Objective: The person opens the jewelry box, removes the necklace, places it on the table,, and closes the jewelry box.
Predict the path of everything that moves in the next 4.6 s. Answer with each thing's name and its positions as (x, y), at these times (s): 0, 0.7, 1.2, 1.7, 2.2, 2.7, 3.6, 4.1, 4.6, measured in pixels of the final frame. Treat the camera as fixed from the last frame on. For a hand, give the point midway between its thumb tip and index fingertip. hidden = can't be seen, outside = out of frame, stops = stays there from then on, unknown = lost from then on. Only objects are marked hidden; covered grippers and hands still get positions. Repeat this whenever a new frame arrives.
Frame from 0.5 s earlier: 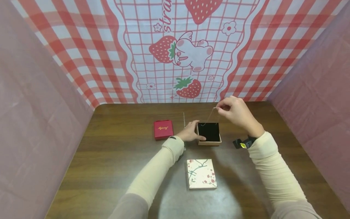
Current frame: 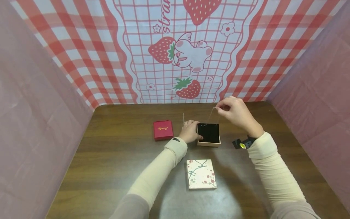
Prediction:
thin chain necklace: (212, 114) (213, 114) (216, 111) (219, 109) (222, 107) (221, 104) (231, 101) (241, 98) (237, 93)
black foam box insert: (208, 133) (210, 133) (211, 129) (210, 129) (210, 133) (216, 139) (212, 130) (207, 137) (205, 130)
left hand: (204, 130) (206, 127) (208, 123) (206, 121) (206, 125) (211, 129) (207, 124) (202, 127) (199, 122)
right hand: (220, 109) (222, 107) (224, 102) (229, 98) (234, 93) (229, 84) (247, 74) (256, 70) (251, 74)

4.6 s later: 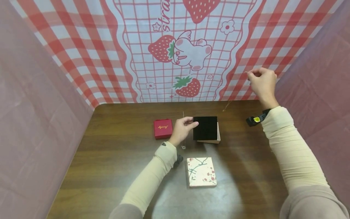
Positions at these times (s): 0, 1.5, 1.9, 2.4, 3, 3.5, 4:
thin chain necklace: (237, 91) (237, 94) (241, 108) (230, 111) (230, 122) (231, 126) (231, 126)
right hand: (250, 72) (247, 84) (252, 84) (239, 108) (237, 134) (237, 141) (235, 142)

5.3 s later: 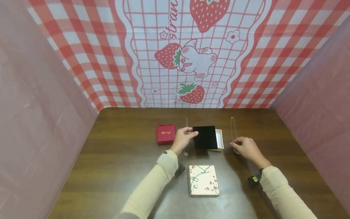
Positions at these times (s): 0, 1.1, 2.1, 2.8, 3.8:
thin chain necklace: (234, 133) (233, 126) stops
black foam box insert: (205, 137) (208, 138) (209, 137) (212, 133) (212, 135)
right hand: (234, 144) (225, 134) (222, 133) (225, 130) (225, 133)

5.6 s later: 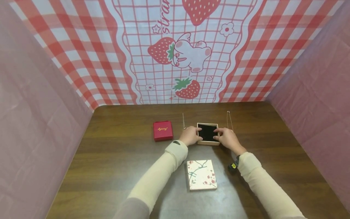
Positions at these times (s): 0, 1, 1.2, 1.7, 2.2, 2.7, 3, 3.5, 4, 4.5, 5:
right hand: (217, 134) (216, 134) (216, 134) (217, 133) (217, 133) (215, 135) (210, 141) (202, 158) (201, 167) (199, 173) (201, 174)

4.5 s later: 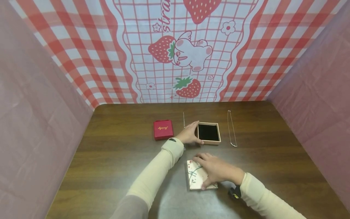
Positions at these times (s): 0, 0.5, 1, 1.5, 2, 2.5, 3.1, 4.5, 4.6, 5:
white floral box lid: (202, 175) (202, 174) (207, 169) (211, 157) (214, 150) (215, 142) (217, 133) (210, 130) stops
right hand: (199, 172) (201, 174) (207, 169) (213, 156) (216, 149) (217, 142) (218, 134) (212, 129) stops

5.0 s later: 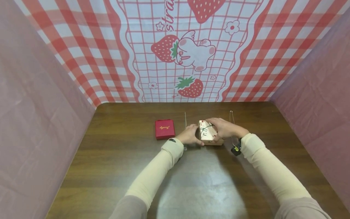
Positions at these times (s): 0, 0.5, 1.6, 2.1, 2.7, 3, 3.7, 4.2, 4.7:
left hand: (204, 134) (207, 130) (208, 130) (208, 129) stops

